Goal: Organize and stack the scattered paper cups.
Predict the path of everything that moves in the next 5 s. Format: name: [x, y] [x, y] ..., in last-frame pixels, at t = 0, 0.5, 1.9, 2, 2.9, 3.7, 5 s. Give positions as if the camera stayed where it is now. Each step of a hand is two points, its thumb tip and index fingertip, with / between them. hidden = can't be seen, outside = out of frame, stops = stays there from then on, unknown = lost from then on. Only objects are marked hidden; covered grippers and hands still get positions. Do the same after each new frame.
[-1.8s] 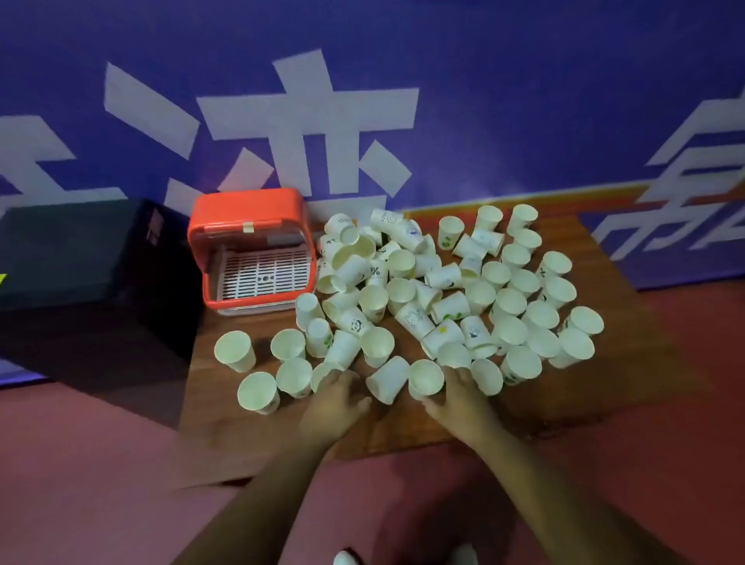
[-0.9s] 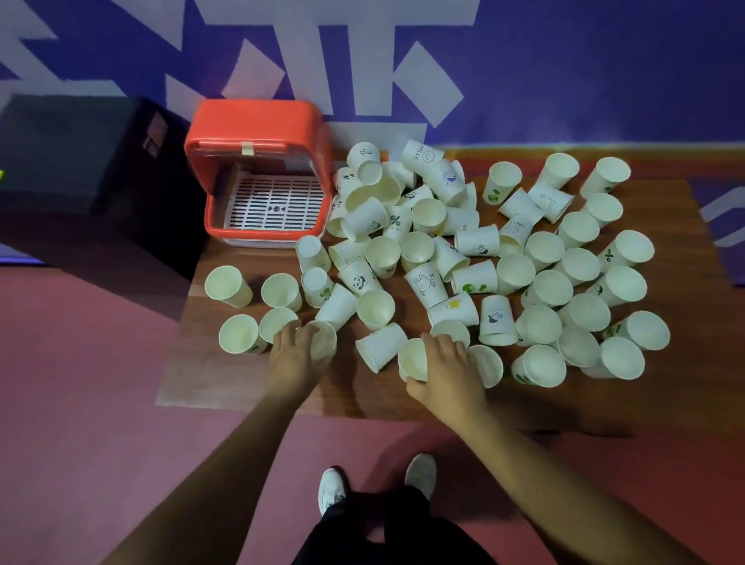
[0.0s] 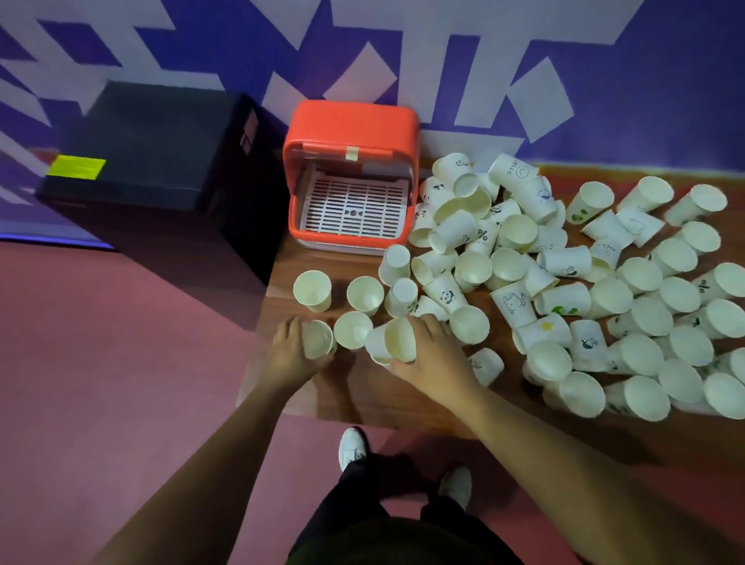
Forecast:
panda paper cup (stack base): [315, 339] [313, 345] [403, 363] [405, 369] stops
white paper cup: [469, 325] [469, 325] [466, 322] [467, 323] [404, 361] hidden hidden
white printed paper cup: [353, 331] [353, 331] [353, 331] [353, 331] [381, 324] [363, 338] hidden
white printed paper cup: [484, 367] [484, 367] [484, 367] [484, 367] [484, 367] [462, 374] [422, 354]
left hand: [334, 358]/[304, 321] [326, 364]/[311, 323] [412, 393]/[401, 338] [418, 384]/[396, 334] [367, 345]/[368, 310] [366, 352]/[359, 307] [413, 371]/[401, 316]
right hand: [389, 365]/[408, 328] [380, 363]/[405, 333] [456, 340]/[477, 316] [455, 337]/[480, 315] [395, 387]/[413, 341] [476, 387]/[458, 347] [414, 378]/[434, 328]

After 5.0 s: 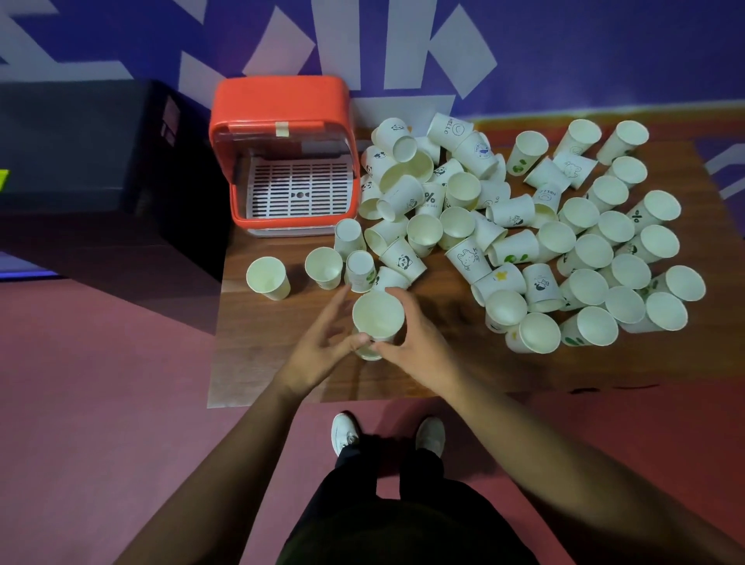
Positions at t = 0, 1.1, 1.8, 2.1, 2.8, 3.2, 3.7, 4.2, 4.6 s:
white paper cup: [268, 277] [266, 275] [258, 277] [304, 291] hidden hidden hidden hidden hidden
paper cup with green leaves: [324, 267] [319, 264] [312, 270] [374, 277] [397, 305] [376, 336] hidden hidden hidden
left hand: [371, 335]/[354, 285] [281, 289]/[244, 251] [272, 291]/[247, 264] [308, 308]/[292, 269] [368, 350]/[362, 304] [364, 356]/[368, 315] [345, 318]/[346, 300] [370, 283]/[363, 250] [353, 272]/[341, 248]
right hand: [376, 343]/[388, 292] [329, 284]/[335, 256] [325, 271]/[326, 270] [397, 271]/[402, 276] [400, 314]/[413, 278] [371, 361]/[377, 310] [395, 310]/[411, 294] [387, 283]/[398, 291] [390, 280]/[397, 283]

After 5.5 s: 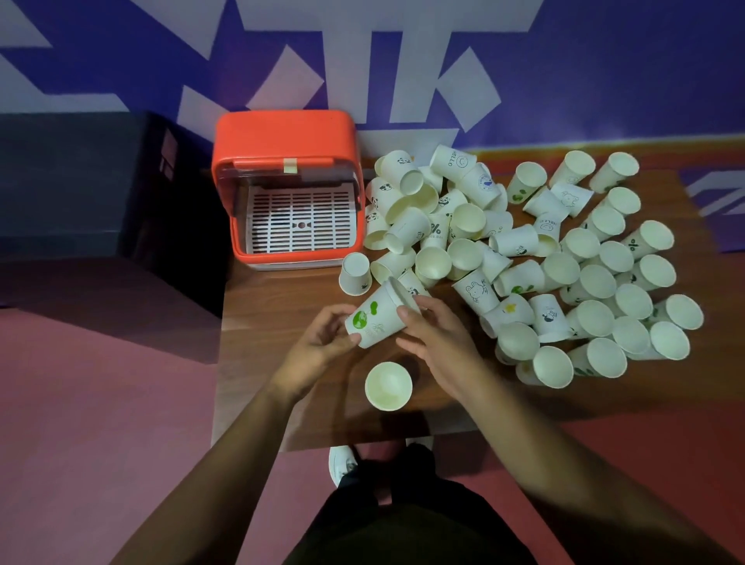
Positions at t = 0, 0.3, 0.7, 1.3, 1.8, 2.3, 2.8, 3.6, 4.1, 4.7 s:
panda paper cup (stack base): [388, 387] [388, 387] [388, 387] [396, 370] [401, 350] stops
paper cup with green print: [375, 318] [378, 347] [395, 367] hidden hidden hidden hidden hidden hidden hidden
white printed paper cup: [398, 299] [388, 334] [399, 360] hidden hidden hidden hidden hidden hidden hidden
paper cup with cartoon figure: [355, 273] [355, 273] [355, 273] [355, 273] [355, 273] [359, 273] [353, 283] [357, 300] [410, 319] [402, 343]
panda paper cup: [412, 285] [412, 285] [412, 285] [412, 285] [412, 285] [404, 291] [433, 289] hidden hidden hidden
left hand: [360, 339]/[357, 318] [368, 346]/[370, 312] [375, 375]/[382, 331] [380, 386]/[388, 346] [365, 322]/[361, 302] [374, 278]/[354, 249] [353, 278]/[347, 251] [348, 324]/[339, 294] [394, 326]/[395, 302] [398, 365]/[396, 324]
right hand: [400, 313]/[404, 301] [385, 362]/[395, 322] [396, 393]/[408, 339] [397, 393]/[405, 343] [426, 324]/[435, 300] [405, 304]/[420, 290] [433, 293]/[437, 285] [408, 372]/[426, 316] [421, 326]/[428, 298] [410, 369]/[419, 327]

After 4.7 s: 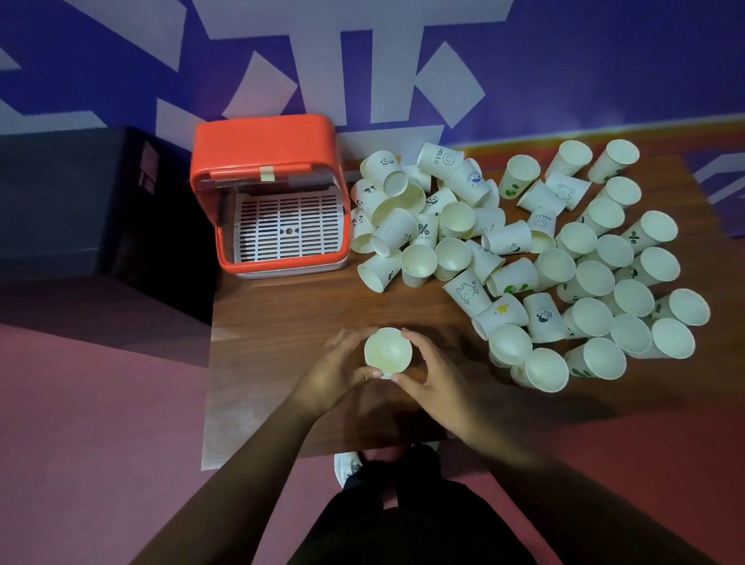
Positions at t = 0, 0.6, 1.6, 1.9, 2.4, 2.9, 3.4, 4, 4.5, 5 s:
panda paper cup (stack base): [388, 354] [388, 354] [388, 354] [388, 354] [386, 351] [403, 372] [393, 378] [366, 381] [438, 371] [451, 371]
paper cup with cartoon figure: [380, 271] [380, 267] [362, 288] [365, 328] [386, 343] hidden hidden hidden hidden hidden
paper cup with percent sign: [418, 264] [418, 265] [443, 297] [460, 302] [457, 325] [460, 327] [413, 323] hidden hidden hidden
white printed paper cup: [393, 232] [393, 232] [393, 232] [393, 232] [393, 232] [393, 232] [393, 232] [414, 300] [475, 323] hidden
left hand: [381, 374]/[378, 331] [389, 279]/[363, 251] [359, 286]/[342, 274] [386, 346]/[375, 305] [398, 385]/[379, 312] [417, 383]/[423, 329] [411, 348]/[409, 340] [366, 350]/[374, 364] [451, 364]/[445, 343] [471, 354]/[457, 355]
right hand: [392, 378]/[403, 334] [428, 280]/[432, 261] [458, 298]/[459, 301] [477, 306]/[487, 291] [473, 330]/[492, 310] [485, 327]/[504, 310] [424, 322]/[421, 322] [423, 306]/[427, 316] [479, 332]/[474, 321] [504, 363]/[508, 343]

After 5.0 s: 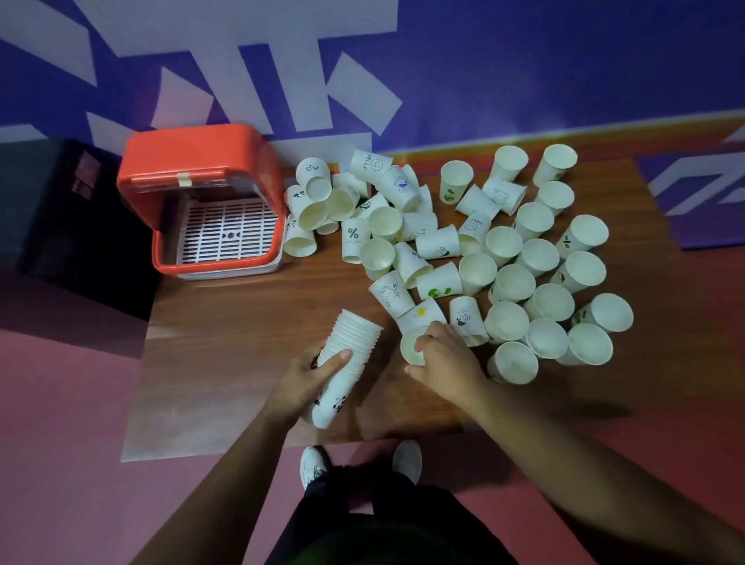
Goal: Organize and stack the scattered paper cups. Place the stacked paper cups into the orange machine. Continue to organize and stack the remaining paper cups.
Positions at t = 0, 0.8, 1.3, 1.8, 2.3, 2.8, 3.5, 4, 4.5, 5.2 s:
panda paper cup (stack base): [342, 370] [255, 358] [152, 289] [170, 226] [187, 217] [182, 208] [188, 213] stops
paper cup with blue print: [419, 346] [276, 291] hidden hidden hidden hidden hidden hidden hidden hidden
panda paper cup: [305, 207] [305, 207] [305, 207] [305, 207] [305, 207] [305, 207] [305, 207] [305, 207] [305, 207] [305, 268]
left hand: [351, 352]/[352, 355] [257, 347]/[260, 331] [142, 285]/[157, 266] [166, 253]/[162, 218] [174, 225]/[176, 207] [174, 215]/[174, 203] [174, 230]/[169, 223] [255, 239]/[257, 239] [294, 227]/[306, 234] [307, 279]/[296, 251]
right hand: [405, 365]/[417, 346] [290, 287]/[294, 295] [171, 256]/[178, 251] [166, 243]/[168, 211] [180, 220]/[197, 208] [189, 216]/[184, 207] [200, 225]/[215, 215] [308, 239]/[313, 233] [309, 222]/[305, 224] [332, 236]/[325, 255]

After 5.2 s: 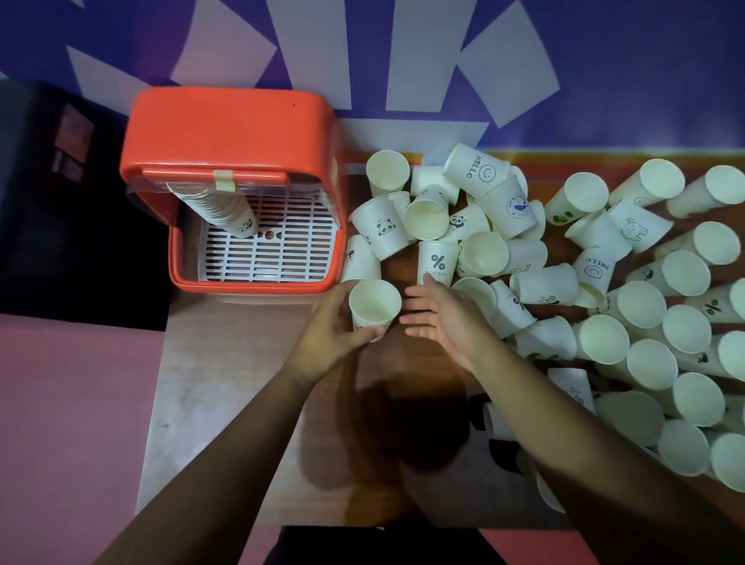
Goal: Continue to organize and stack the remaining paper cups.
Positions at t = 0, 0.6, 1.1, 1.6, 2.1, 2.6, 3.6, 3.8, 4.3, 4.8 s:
panda paper cup: [374, 306] [326, 332] [340, 328] [335, 347] [295, 363] [318, 347] [336, 310] [345, 309] [350, 316] [312, 331]
panda paper cup: [381, 226] [381, 232] [387, 310] [342, 336] hidden hidden hidden hidden hidden hidden
panda paper cup: [360, 261] [360, 261] [360, 261] [360, 261] [345, 309] [347, 301] hidden hidden hidden hidden
panda paper cup: [426, 217] [426, 217] [426, 217] [426, 217] [426, 217] [426, 217] [417, 223] [400, 240] [360, 290] hidden
white printed paper cup: [399, 206] [399, 206] [399, 206] [399, 206] [399, 206] [399, 206] [399, 206] [399, 206] [399, 206] [377, 213]
left hand: [382, 331]/[367, 286] [337, 356]/[318, 318] [347, 353]/[334, 311] [348, 368]/[339, 320] [299, 358]/[287, 334] [323, 348]/[319, 311] [334, 304]/[334, 280] [347, 305]/[344, 277] [352, 310]/[352, 285] [309, 325]/[311, 303]
right hand: [422, 277]/[404, 294] [350, 263]/[367, 262] [390, 306]/[401, 293] [328, 338]/[341, 298] [334, 331]/[342, 286] [336, 305]/[362, 276] [423, 225]/[431, 196] [421, 236]/[424, 236] [368, 273]/[361, 273] [371, 224]/[397, 203]

